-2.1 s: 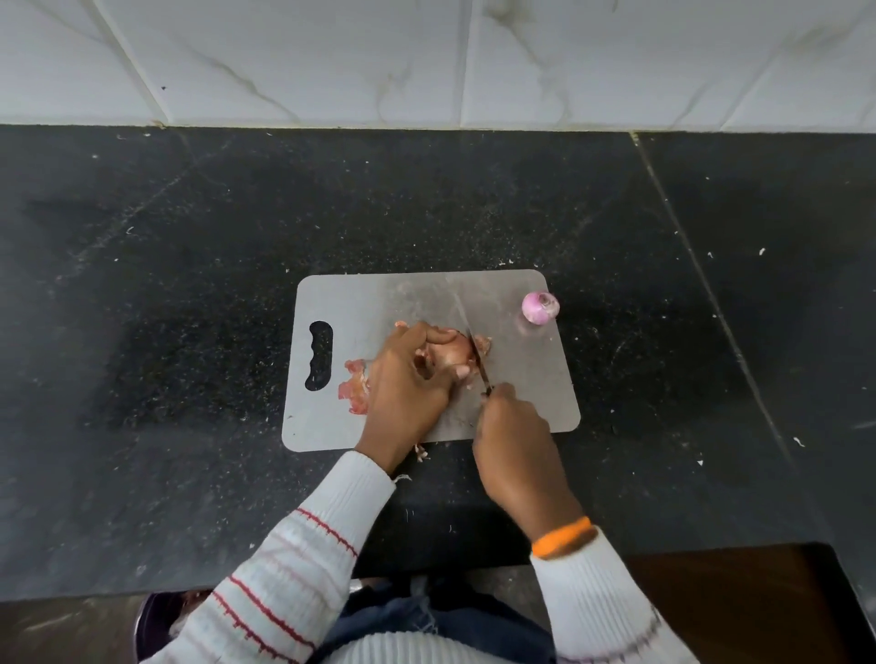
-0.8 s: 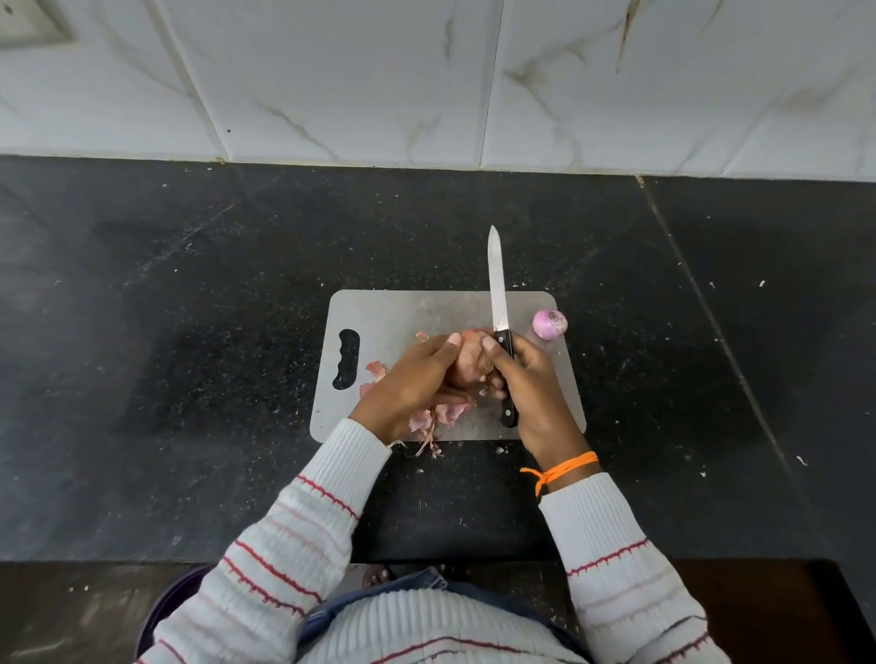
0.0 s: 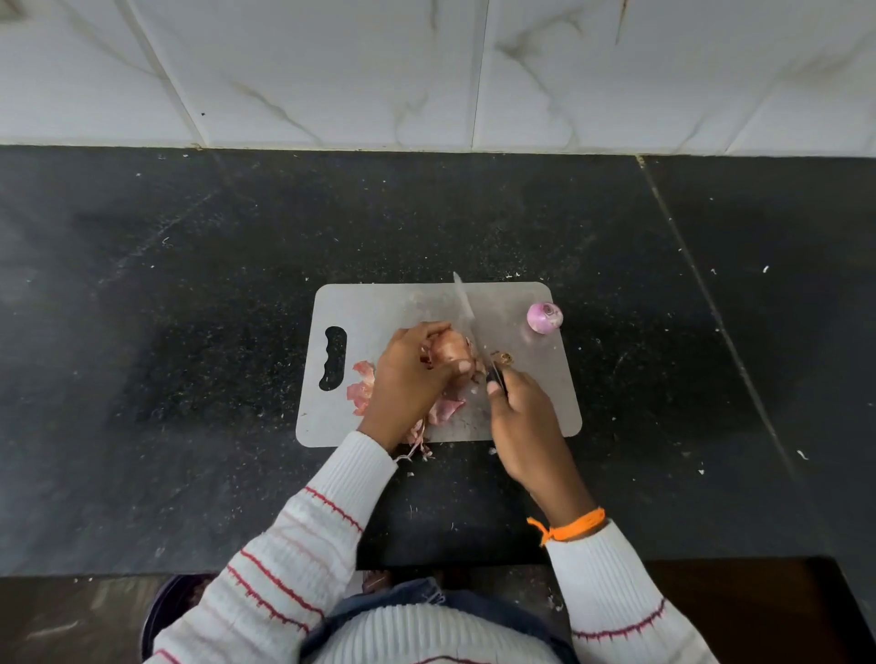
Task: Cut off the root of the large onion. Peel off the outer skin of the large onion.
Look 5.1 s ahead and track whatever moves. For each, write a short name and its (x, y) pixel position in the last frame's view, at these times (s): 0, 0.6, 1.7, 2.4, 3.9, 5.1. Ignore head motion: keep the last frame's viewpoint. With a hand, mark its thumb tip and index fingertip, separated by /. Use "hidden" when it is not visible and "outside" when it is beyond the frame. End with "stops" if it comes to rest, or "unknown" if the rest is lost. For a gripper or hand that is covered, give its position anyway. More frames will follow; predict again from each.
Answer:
black-handled knife: (482, 348) (488, 352) (467, 343) (476, 305) (474, 340) (437, 328)
left hand: (467, 362)/(452, 320) (471, 367)/(454, 324) (459, 366)/(447, 326) (429, 313)/(468, 333) (439, 331)/(448, 317) (445, 341)/(455, 341)
right hand: (493, 374)/(486, 353) (500, 382)/(498, 364) (481, 382)/(486, 359) (481, 337)/(468, 362) (481, 366)/(475, 363) (434, 382)/(441, 333)

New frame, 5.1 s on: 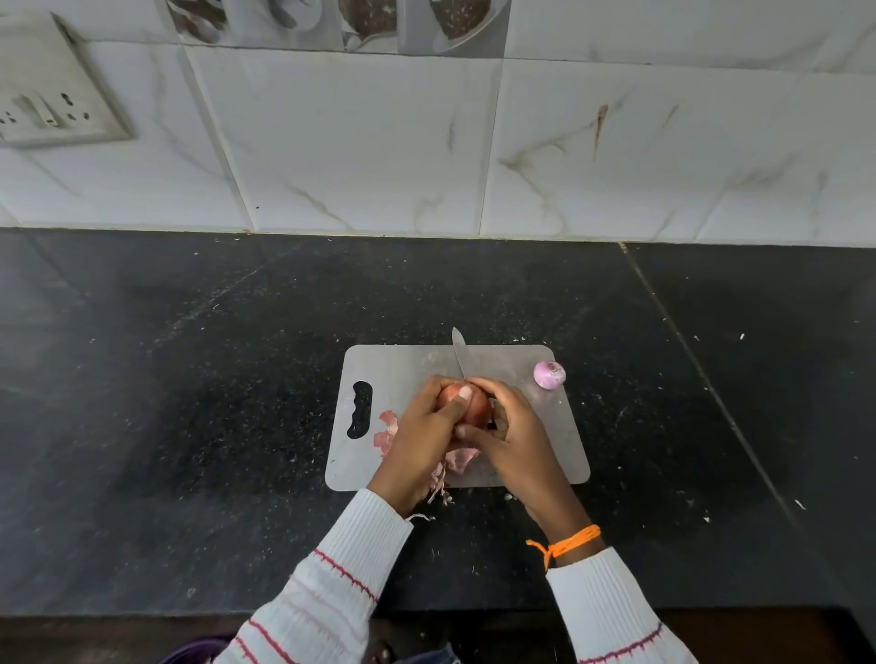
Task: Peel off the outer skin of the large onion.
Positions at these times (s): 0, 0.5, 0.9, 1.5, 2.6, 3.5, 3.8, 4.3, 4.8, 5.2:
large red onion: (467, 404) (468, 413) (460, 414) (453, 399) (454, 397) (460, 406) (457, 409) (450, 418) (454, 422) (458, 418)
left hand: (465, 387)/(474, 388) (454, 388)/(459, 404) (437, 385)/(462, 402) (467, 413)/(463, 378) (471, 423)/(462, 379) (438, 388)/(461, 378) (441, 391)/(450, 381) (434, 391)/(434, 387) (442, 396)/(447, 396) (420, 405)/(429, 377)
right hand: (456, 424)/(462, 381) (450, 434)/(454, 389) (456, 417)/(458, 384) (486, 394)/(480, 374) (487, 409)/(483, 402) (465, 405)/(457, 381) (464, 409)/(456, 384) (451, 422)/(447, 397) (457, 423)/(448, 404) (458, 437)/(476, 381)

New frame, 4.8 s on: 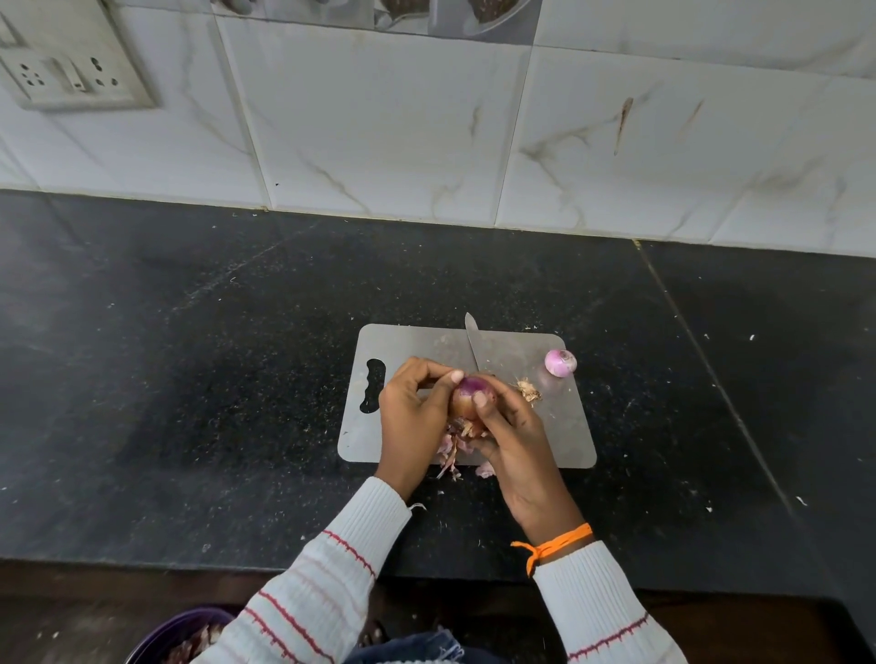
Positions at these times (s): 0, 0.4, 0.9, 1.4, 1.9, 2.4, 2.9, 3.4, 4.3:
large red onion: (469, 398) (474, 394) (477, 399) (481, 383) (480, 393) (483, 393) (464, 399) (472, 406) (478, 393)
left hand: (458, 373)/(465, 372) (435, 381)/(446, 355) (460, 375)/(482, 367) (478, 387)/(478, 360) (483, 402)/(485, 360) (495, 421)/(486, 364) (486, 426)/(470, 367) (494, 433)/(483, 375) (497, 422)/(478, 363)
right hand: (474, 398)/(464, 381) (474, 411)/(492, 360) (466, 422)/(483, 374) (471, 398)/(496, 376) (497, 389)/(500, 389) (523, 392)/(520, 391) (492, 400)/(492, 390) (488, 388)/(494, 376) (512, 391)/(500, 375)

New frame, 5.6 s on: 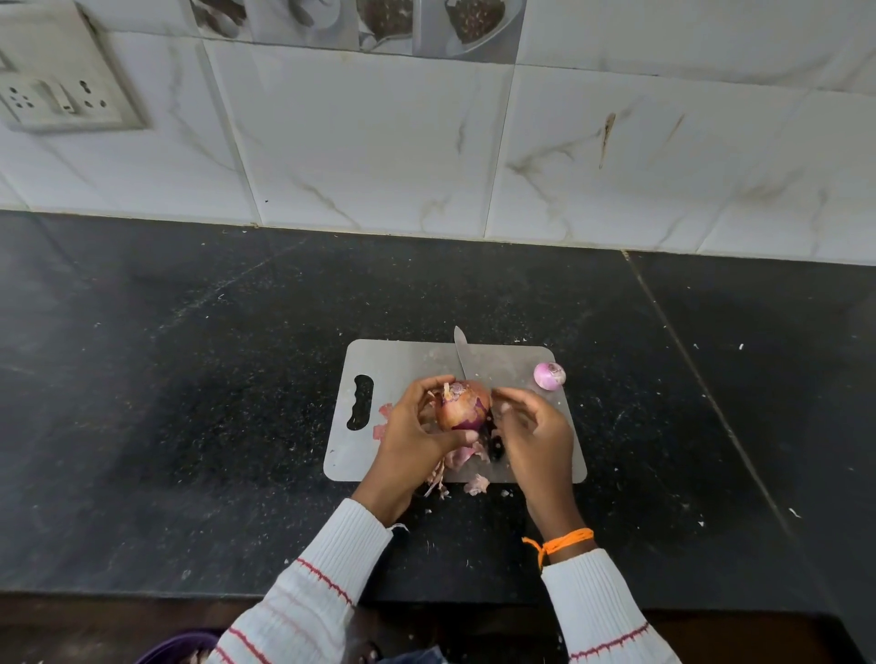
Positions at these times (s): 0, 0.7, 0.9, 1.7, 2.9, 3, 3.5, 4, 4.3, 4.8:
large red onion: (463, 407) (470, 414) (472, 411) (456, 404) (451, 401) (450, 403) (454, 407) (461, 412) (474, 432) (455, 419)
left hand: (475, 441)/(458, 384) (486, 446)/(471, 386) (485, 443)/(471, 384) (475, 437)/(458, 378) (466, 420)/(447, 388) (464, 418)/(445, 389) (460, 450)/(463, 381) (477, 448)/(464, 390) (485, 471)/(473, 404) (472, 457)/(454, 385)
right hand: (504, 405)/(492, 388) (496, 410)/(493, 404) (504, 406)/(500, 399) (480, 402)/(479, 387) (507, 404)/(487, 410) (504, 408)/(493, 426) (467, 413)/(472, 384) (474, 410)/(477, 389) (504, 402)/(496, 393) (468, 408)/(470, 390)

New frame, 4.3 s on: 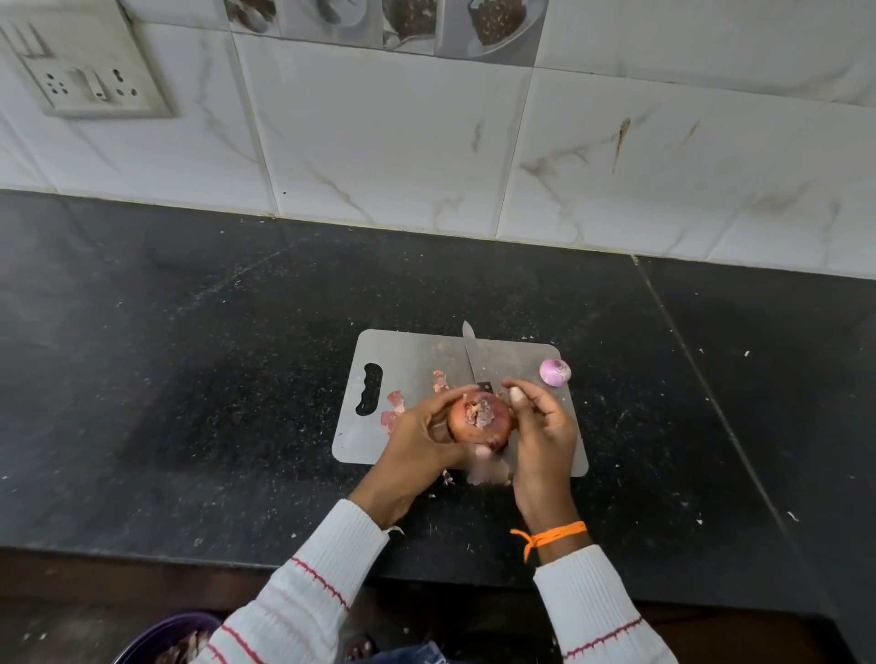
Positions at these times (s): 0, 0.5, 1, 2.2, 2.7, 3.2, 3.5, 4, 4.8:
large red onion: (480, 420) (463, 406) (465, 405) (475, 417) stops
left hand: (490, 457)/(481, 393) (478, 444)/(463, 373) (479, 447)/(473, 381) (466, 394)/(474, 385) (459, 387)/(469, 360) (469, 400)/(470, 386) (465, 397)/(471, 386) (456, 398)/(458, 390) (454, 377)/(459, 379)
right hand: (511, 392)/(503, 383) (476, 397)/(478, 379) (500, 392)/(503, 394) (484, 390)/(462, 376) (493, 391)/(469, 375) (494, 391)/(475, 375) (493, 390)/(473, 374) (487, 393)/(470, 376) (495, 394)/(469, 376)

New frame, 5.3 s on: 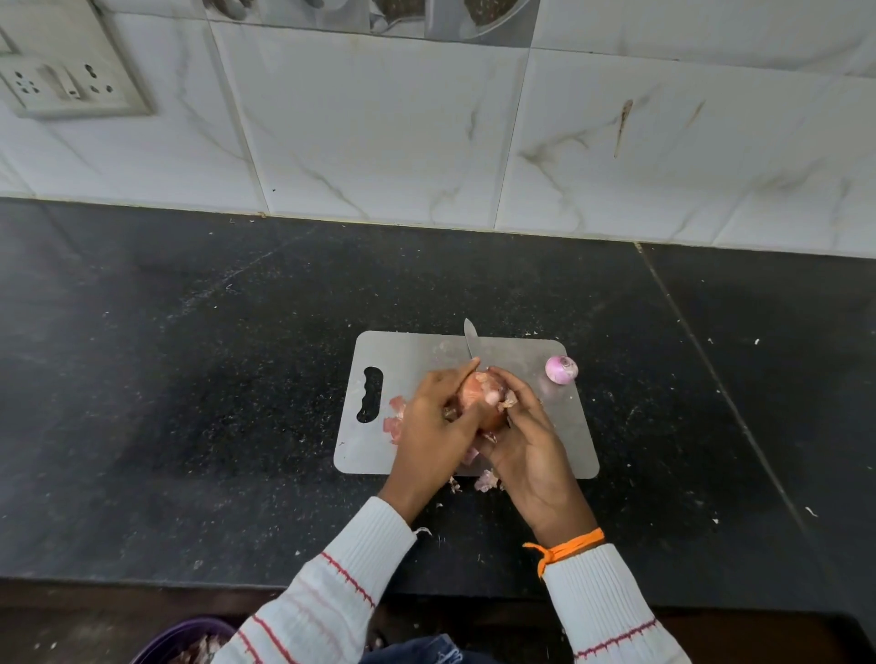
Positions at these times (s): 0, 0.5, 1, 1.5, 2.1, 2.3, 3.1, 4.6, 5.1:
large red onion: (483, 398) (474, 413) (479, 407) (493, 415) (500, 402) (500, 401) (484, 396) (464, 392) (462, 393)
left hand: (490, 390)/(480, 358) (450, 388)/(471, 382) (457, 379)/(473, 378) (488, 393)/(492, 382) (457, 400)/(471, 373) (457, 391)/(460, 388) (478, 397)/(486, 363) (481, 413)/(465, 358) (485, 414)/(471, 362)
right hand: (502, 395)/(485, 367) (489, 402)/(470, 382) (494, 407)/(477, 372) (505, 394)/(477, 389) (503, 402)/(500, 367) (480, 409)/(508, 369) (528, 389)/(518, 379) (493, 401)/(485, 388) (488, 408)/(490, 397)

